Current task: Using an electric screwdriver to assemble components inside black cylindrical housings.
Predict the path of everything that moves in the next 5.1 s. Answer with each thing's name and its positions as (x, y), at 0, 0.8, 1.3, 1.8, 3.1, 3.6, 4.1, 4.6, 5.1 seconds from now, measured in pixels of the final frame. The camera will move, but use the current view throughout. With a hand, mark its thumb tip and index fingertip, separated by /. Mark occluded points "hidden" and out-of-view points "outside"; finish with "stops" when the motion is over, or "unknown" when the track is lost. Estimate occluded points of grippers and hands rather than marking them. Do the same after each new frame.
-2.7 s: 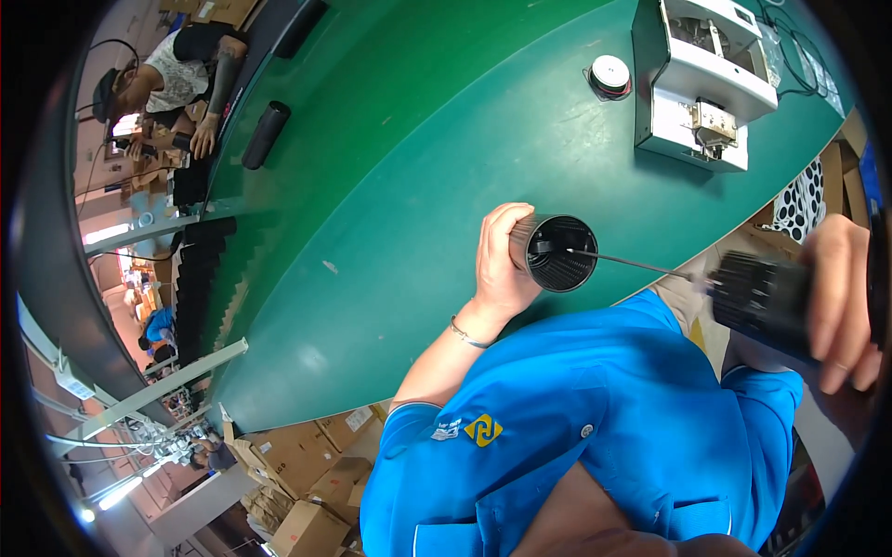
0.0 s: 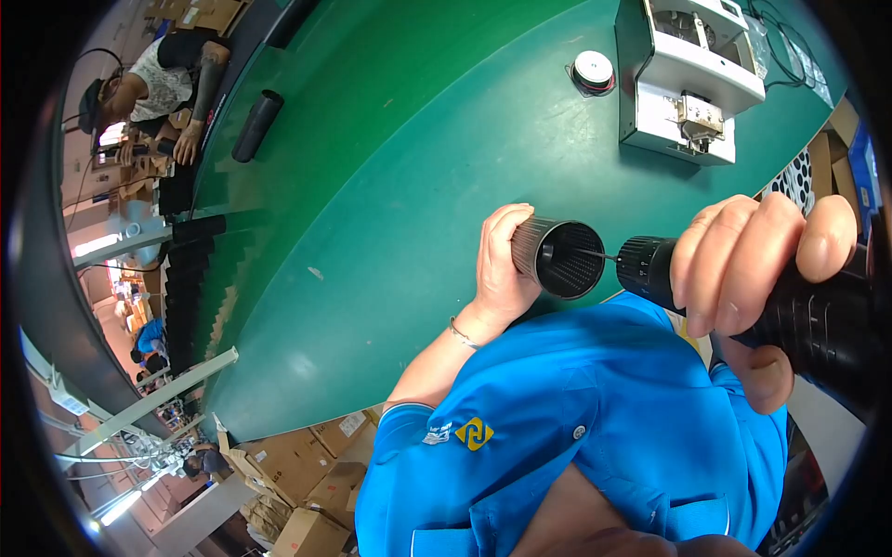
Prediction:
black electric screwdriver: (767, 295) (850, 148) (838, 195) (779, 302) (842, 139) (828, 196) (767, 307) (756, 323) hidden
black cylindrical housing: hidden (511, 213) (567, 252) (565, 250) (528, 222) (566, 257) (561, 257) (555, 257) (541, 255)

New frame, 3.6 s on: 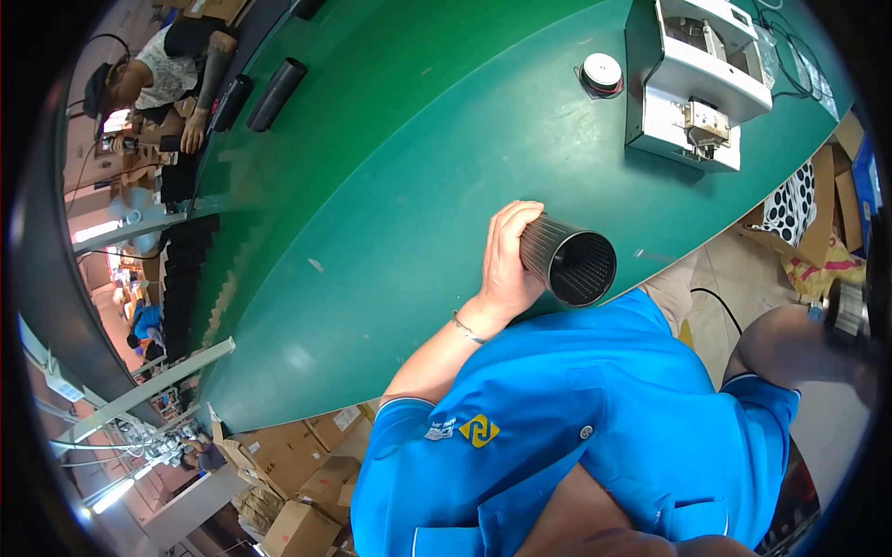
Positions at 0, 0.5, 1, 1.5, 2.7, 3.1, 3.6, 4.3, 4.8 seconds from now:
black electric screwdriver: (827, 211) (767, 316) (757, 329) hidden (703, 70) (625, 35) (631, 40) (618, 48) (618, 48)
black cylindrical housing: (567, 259) (560, 261) (554, 262) (521, 267) (313, 20) stops

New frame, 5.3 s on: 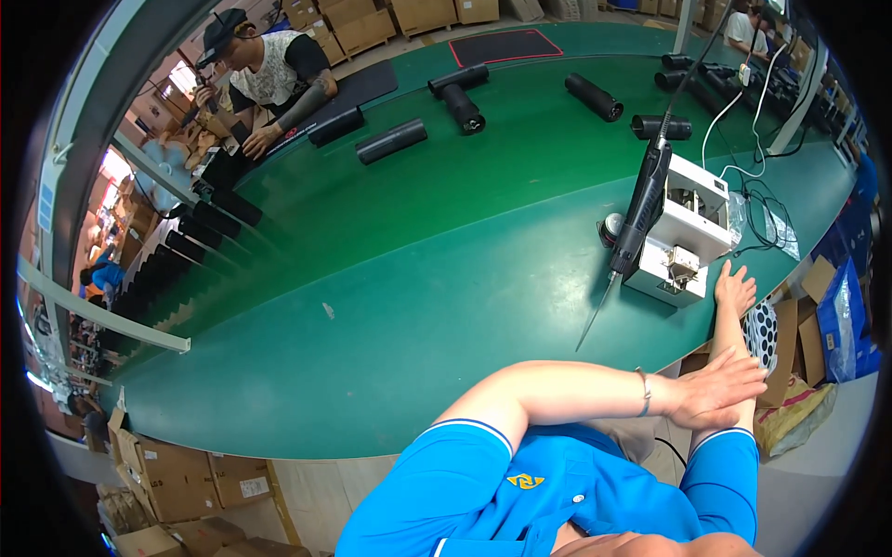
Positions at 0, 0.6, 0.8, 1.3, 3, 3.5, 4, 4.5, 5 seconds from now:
left hand: (733, 421)/(758, 389) (736, 435)/(756, 411) (750, 414)/(753, 404) (758, 403)/(746, 400) (750, 407)/(747, 400) (753, 406)/(742, 403) (756, 406)/(744, 403) (752, 417)/(752, 405) (766, 427)/(746, 415)

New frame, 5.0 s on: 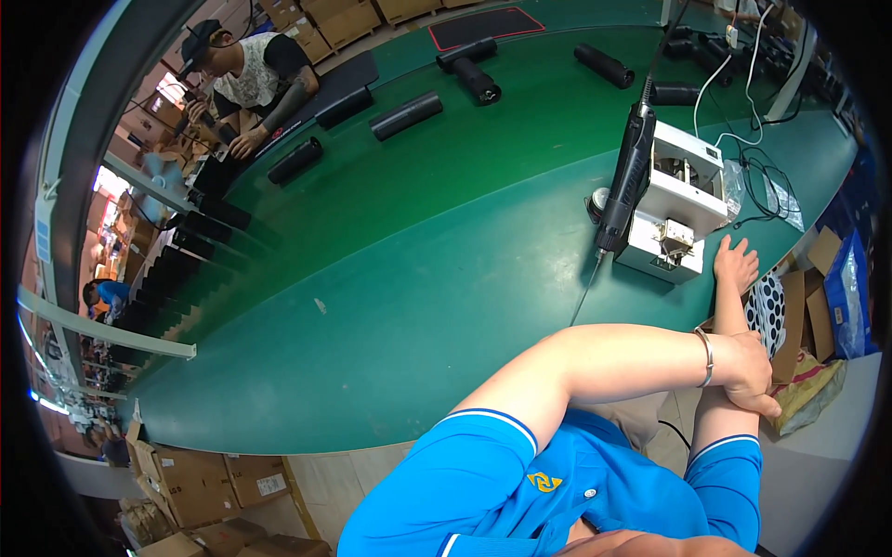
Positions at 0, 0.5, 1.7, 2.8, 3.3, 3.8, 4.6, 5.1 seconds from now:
left hand: (769, 411)/(748, 396) (779, 383)/(756, 377) (763, 374)/(752, 374) (762, 379)/(753, 379) (767, 375)/(756, 375) (771, 372)/(763, 370) (508, 330)/(499, 298) (297, 278)/(273, 271)
right hand: (728, 238)/(745, 244) (728, 238)/(744, 245) (727, 238)/(741, 245) (728, 238)/(742, 244) (727, 238)/(742, 244) (727, 239)/(741, 245) (734, 232)/(746, 236) (711, 232)/(719, 232)

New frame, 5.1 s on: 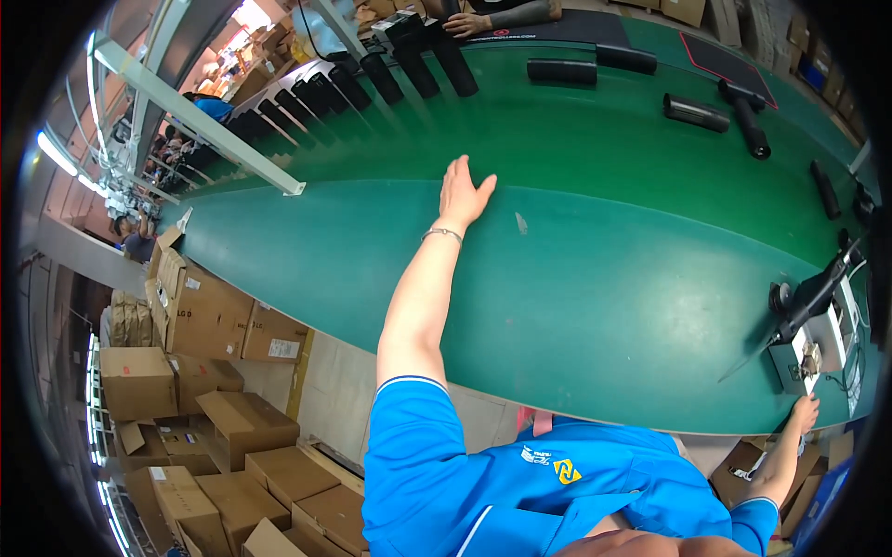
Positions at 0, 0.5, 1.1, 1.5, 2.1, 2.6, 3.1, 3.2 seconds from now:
black electric screwdriver: (815, 295) (815, 295) (815, 295) (815, 295) (810, 270) (818, 270) (836, 351) (837, 352)
black cylindrical housing: (453, 64) (453, 65) (517, 73) (693, 206) (699, 255) (724, 283) (738, 334) (738, 334)
left hand: (492, 181)/(464, 159) (475, 95)/(435, 95) (525, 84)/(511, 79) (658, 263)/(671, 235) (665, 304)/(671, 274) (683, 327)/(691, 287) (688, 350)/(711, 310) (690, 351)/(711, 312)
right hand: (815, 370)/(815, 373) (809, 324)/(806, 323) (820, 347)/(820, 347) (835, 400)/(837, 394) (795, 285)/(797, 291) (792, 268)/(791, 270) (788, 353)/(820, 330) (796, 356)/(827, 331)

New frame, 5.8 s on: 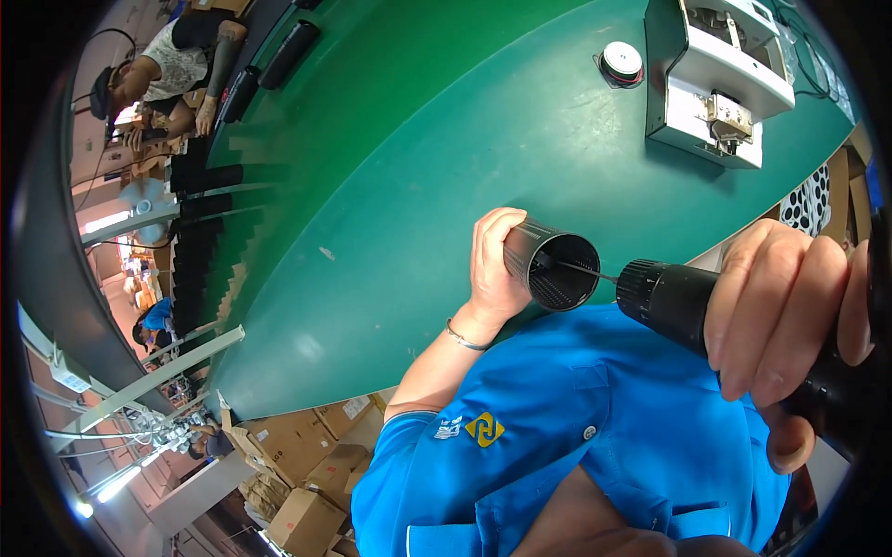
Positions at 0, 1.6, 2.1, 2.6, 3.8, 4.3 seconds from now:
black electric screwdriver: (760, 331) hidden (865, 235) (771, 362) hidden hidden
black cylindrical housing: hidden (535, 196) (560, 245) (557, 255) (542, 196) (570, 257)

